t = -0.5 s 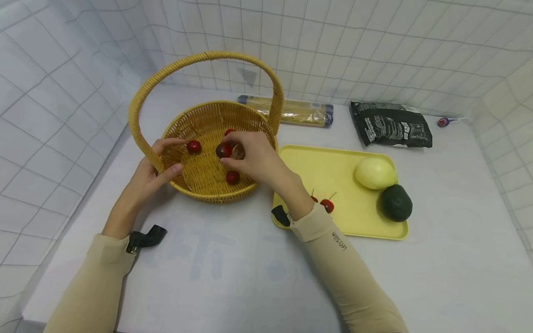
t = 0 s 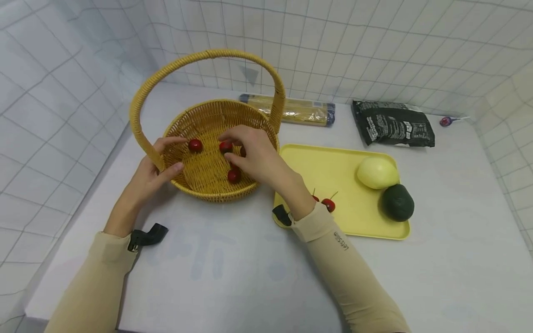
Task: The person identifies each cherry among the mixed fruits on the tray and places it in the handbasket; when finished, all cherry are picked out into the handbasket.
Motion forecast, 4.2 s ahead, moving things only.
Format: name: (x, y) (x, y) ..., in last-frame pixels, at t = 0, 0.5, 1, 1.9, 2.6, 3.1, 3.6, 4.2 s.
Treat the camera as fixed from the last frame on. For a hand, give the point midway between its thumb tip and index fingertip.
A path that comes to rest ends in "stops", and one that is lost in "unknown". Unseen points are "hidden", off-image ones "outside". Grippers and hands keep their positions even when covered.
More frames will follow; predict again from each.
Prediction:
red cherry: (316, 199) (316, 199) (316, 199) (316, 199) (316, 199) (309, 195) (300, 174) (301, 154)
right hand: (214, 150) (217, 143) (234, 141) (288, 161) (301, 194) (299, 196) (291, 179) (291, 159)

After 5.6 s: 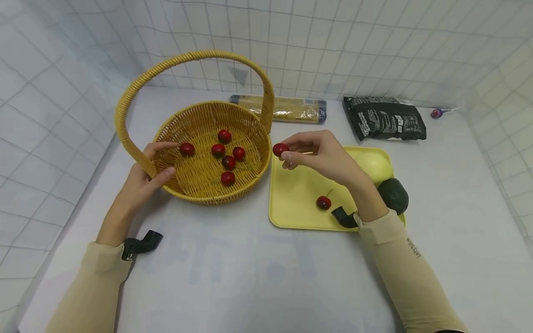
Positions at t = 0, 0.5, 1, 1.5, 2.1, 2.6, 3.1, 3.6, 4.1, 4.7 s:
red cherry: (281, 150) (252, 147) (216, 157) (207, 167) (212, 170) stops
right hand: (274, 154) (243, 152) (210, 161) (199, 168) (223, 159) (263, 161) (290, 173) (300, 183) (310, 197) (310, 202)

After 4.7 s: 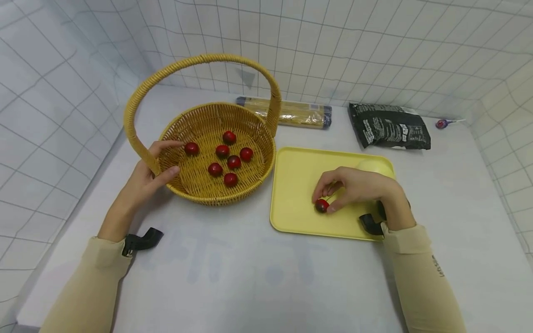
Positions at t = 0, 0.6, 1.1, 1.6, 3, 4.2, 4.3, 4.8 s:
red cherry: (321, 205) (317, 202) (307, 191) (294, 175) (192, 156) (189, 177) stops
right hand: (312, 206) (307, 205) (297, 194) (285, 177) (181, 159) (251, 154) (263, 156) (336, 159)

